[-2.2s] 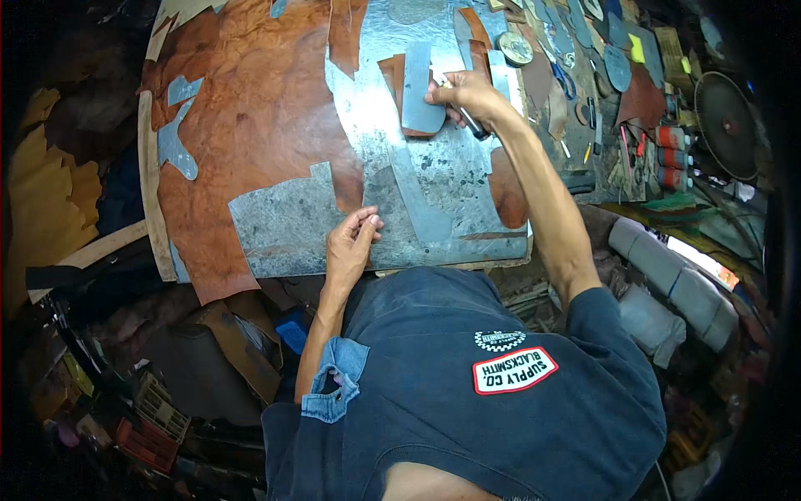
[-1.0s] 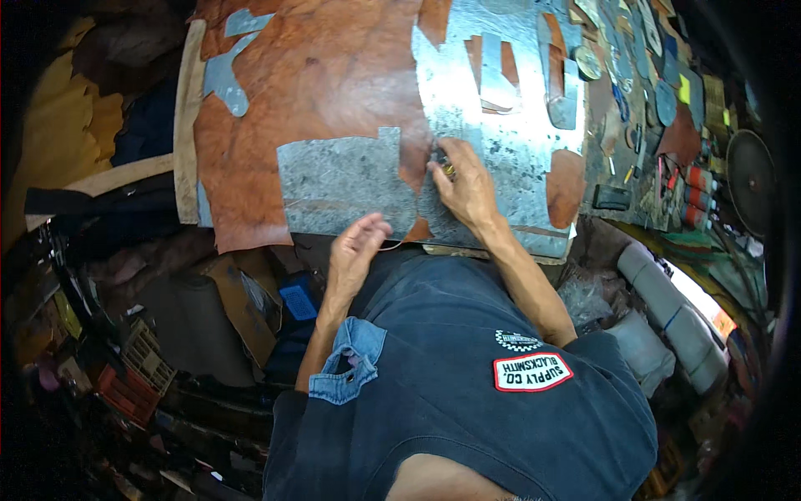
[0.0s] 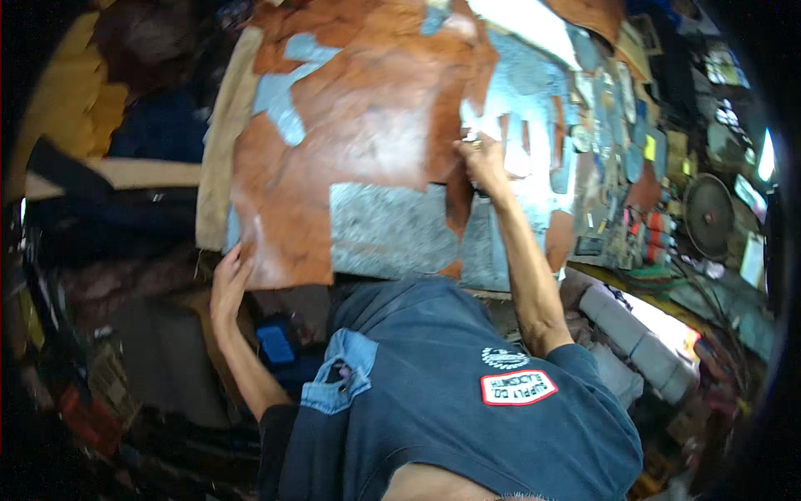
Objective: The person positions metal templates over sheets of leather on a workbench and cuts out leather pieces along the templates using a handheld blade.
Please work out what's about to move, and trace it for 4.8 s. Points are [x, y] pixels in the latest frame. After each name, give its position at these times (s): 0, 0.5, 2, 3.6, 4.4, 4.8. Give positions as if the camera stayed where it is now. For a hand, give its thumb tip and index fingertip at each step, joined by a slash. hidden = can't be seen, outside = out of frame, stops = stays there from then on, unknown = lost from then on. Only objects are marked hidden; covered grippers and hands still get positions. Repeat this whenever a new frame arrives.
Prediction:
black-handled cutting knife: [473, 148] [562, 109] hidden [476, 73] [434, 209] [424, 191]
large brown leather hide: [363, 132] [424, 109] [392, 108] outside [330, 56] [330, 56]
long pointed leather scrap: hidden hidden hidden [478, 32] [423, 138] [412, 151]
left hand: [251, 259]/[245, 241] [347, 214]/[338, 195] [305, 175]/[303, 172] outside [373, 126]/[362, 112] [394, 185]/[387, 169]
right hand: [459, 141]/[461, 138] [550, 107]/[556, 103] [479, 284]/[495, 271] [466, 71]/[484, 68] [440, 203]/[449, 192] [421, 199]/[435, 174]

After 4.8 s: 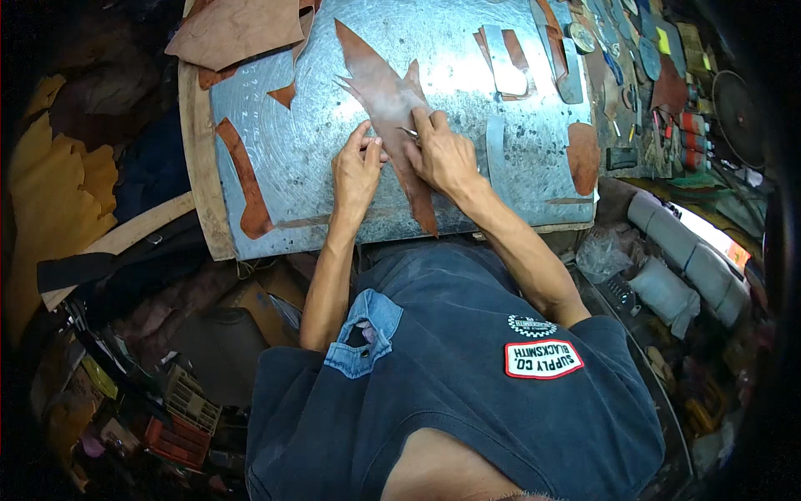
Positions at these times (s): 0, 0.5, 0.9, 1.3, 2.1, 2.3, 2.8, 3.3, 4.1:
black-handled cutting knife: [414, 137] [525, 110] [530, 165] [530, 229] [519, 212] [525, 197] [531, 186] [534, 180] [525, 164]
long pointed leather scrap: [382, 100] [387, 110] [387, 110] [398, 115] [395, 117] [390, 115] [303, 35] [317, 108] [319, 96]
triangular leather scrap: [411, 119] [412, 130] [412, 138] [414, 148] [414, 148] [414, 148] [414, 148] [414, 148] [430, 129]
long curved metal template: [497, 157] [497, 157] [497, 157] [511, 194] [496, 178] [503, 165] [517, 161] [508, 152] [504, 141]
left hand: [380, 140]/[369, 124] [420, 182]/[389, 174] [432, 184]/[413, 173] [394, 90]/[380, 52] [375, 86]/[386, 61] [376, 79]/[380, 59] [333, 0]/[326, 13] [305, 162]/[286, 145] [408, 168]/[404, 129]
right hand: [414, 145]/[421, 114] [512, 122]/[527, 102] [503, 231]/[521, 201] [514, 234]/[532, 213] [502, 210]/[520, 202] [510, 198]/[528, 192] [516, 186]/[535, 180] [522, 179]/[536, 179] [516, 167]/[525, 157]

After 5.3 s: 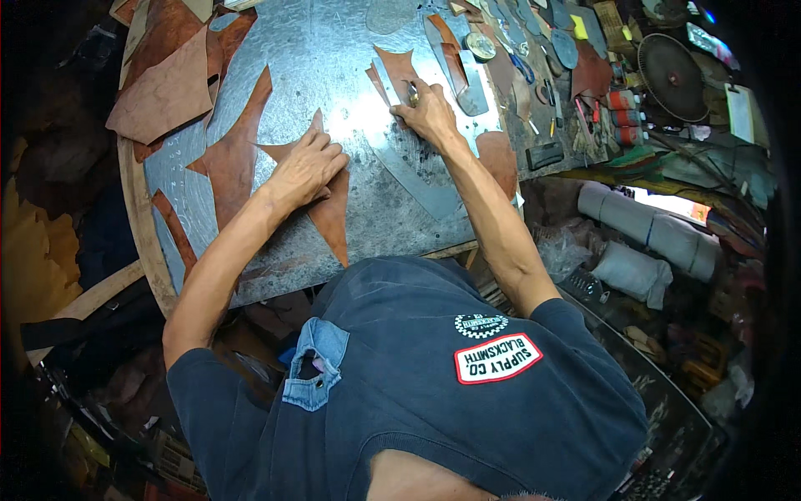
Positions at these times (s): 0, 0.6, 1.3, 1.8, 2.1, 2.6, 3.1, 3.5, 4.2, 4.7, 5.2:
black-handled cutting knife: [413, 96] [428, 79] [414, 96] [434, 102] [448, 101] [429, 113] [468, 148] [402, 209] [386, 223] [370, 221] [353, 218]
short metal template with rounded end: [387, 83] [387, 83] [391, 82] [393, 81] [413, 69] [400, 86] [410, 107] [336, 186] stops
triangular leather scrap: [320, 185] [312, 174] [311, 192] [307, 191] [313, 201] stops
small tapered leather scrap: [400, 70] [412, 64] [381, 38] [381, 38] [381, 38] hidden hidden hidden hidden hidden hidden
left hand: [325, 189]/[343, 158] [314, 174]/[305, 166] [294, 203]/[284, 188] [289, 203]/[277, 189] [290, 204]/[274, 190] [289, 209]/[272, 198] [295, 204]/[296, 216] [303, 195]/[285, 186] [335, 216]/[308, 178] stops
right hand: [393, 109]/[414, 81] [422, 86]/[428, 71] [396, 109]/[415, 85] [416, 101]/[419, 98] [428, 97]/[438, 99] [422, 108]/[432, 99] [446, 129]/[448, 128] [379, 190]/[378, 187] [379, 224]/[367, 197] [376, 229]/[363, 200] [380, 225]/[374, 199]

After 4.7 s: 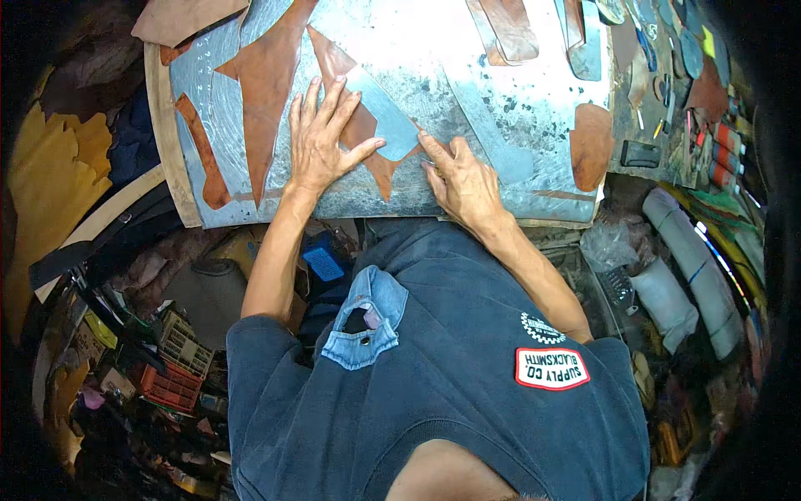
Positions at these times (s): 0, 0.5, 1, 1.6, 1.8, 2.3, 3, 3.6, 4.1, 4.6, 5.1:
black-handled cutting knife: [425, 161] [406, 154] [384, 147] [370, 88] [370, 89] [374, 93] [393, 110] [407, 133] [396, 137] [394, 146] [394, 153]
left hand: [381, 142]/[358, 96] [381, 141]/[360, 97] [437, 106]/[404, 91] [448, 73]/[424, 62] [451, 77]/[427, 65] [457, 84]/[432, 69] unknown
right hand: [430, 171]/[424, 134] [435, 170]/[436, 137] [399, 166]/[394, 136] [368, 100]/[366, 78] [368, 100]/[366, 77] [372, 102]/[367, 83] [393, 119]/[397, 105] [405, 139]/[413, 125] [394, 145]/[405, 135] [387, 152]/[400, 141] [391, 163]/[403, 147]

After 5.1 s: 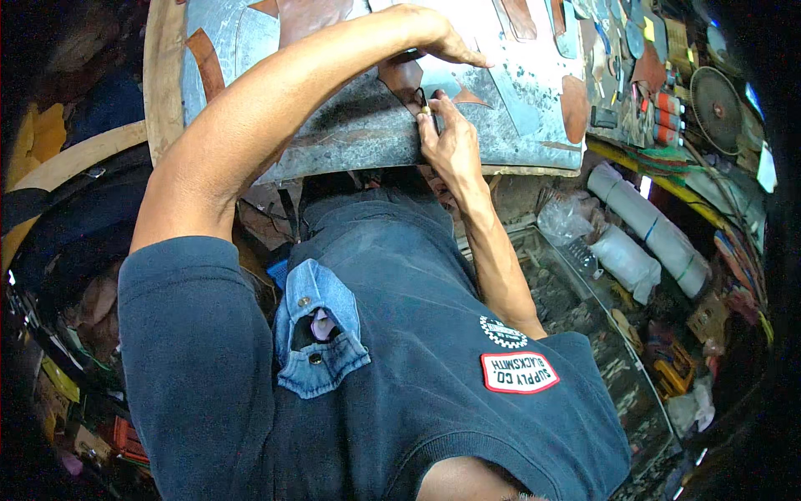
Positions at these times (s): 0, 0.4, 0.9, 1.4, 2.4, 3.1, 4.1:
black-handled cutting knife: [425, 108] [430, 115] [448, 122] [455, 119] [460, 102] [472, 83] [413, 22]
left hand: [486, 70]/[459, 49] [484, 66]/[457, 50] [422, 77]/[421, 44] [413, 83]/[418, 40] [423, 90]/[418, 46] [427, 94]/[415, 51] [435, 96]/[413, 51]
right hand: [426, 116]/[432, 103] [429, 122]/[434, 106] [445, 126]/[441, 98] [457, 124]/[445, 107] [481, 98]/[452, 94] [482, 75]/[464, 76] [416, 23]/[401, 19]

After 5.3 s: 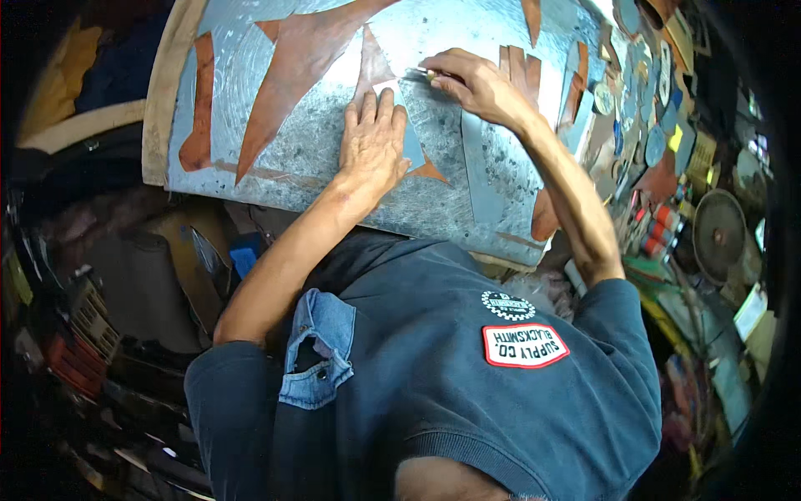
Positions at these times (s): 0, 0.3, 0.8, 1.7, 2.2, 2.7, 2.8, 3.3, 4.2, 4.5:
black-handled cutting knife: [434, 75] [433, 136] [434, 161] [440, 166] [441, 127] [611, 163] [590, 155] [534, 162] [423, 182] [450, 296]
short metal template with rounded end: [411, 140] [411, 140] [411, 140] [411, 140] [402, 125] [609, 92] [578, 89] [530, 86] stops
long pointed leather scrap: [298, 63] [298, 63] [298, 63] [298, 63] [298, 63] [298, 63] [298, 63] [298, 63] [306, 48] [315, 53]
triangular leather scrap: [372, 70] [372, 70] [372, 70] [372, 70] [372, 70] [372, 70] [372, 70] [384, 114] [396, 143] [445, 256]
left hand: [404, 157]/[400, 107] [405, 154]/[401, 104] [410, 151]/[400, 108] [399, 148]/[397, 97] [395, 172]/[390, 112] [393, 171]/[390, 115] [394, 173]/[395, 118] [389, 140]/[376, 93] [298, 104]/[272, 89] [301, 112]/[293, 102]
right hand: [439, 81]/[430, 64] [429, 140]/[435, 121] [431, 164]/[434, 146] [430, 165]/[449, 143] [428, 132]/[432, 124] [613, 115]/[614, 106] [596, 116]/[600, 115] [385, 178]/[419, 148] [423, 192]/[432, 177] [446, 300]/[455, 289]

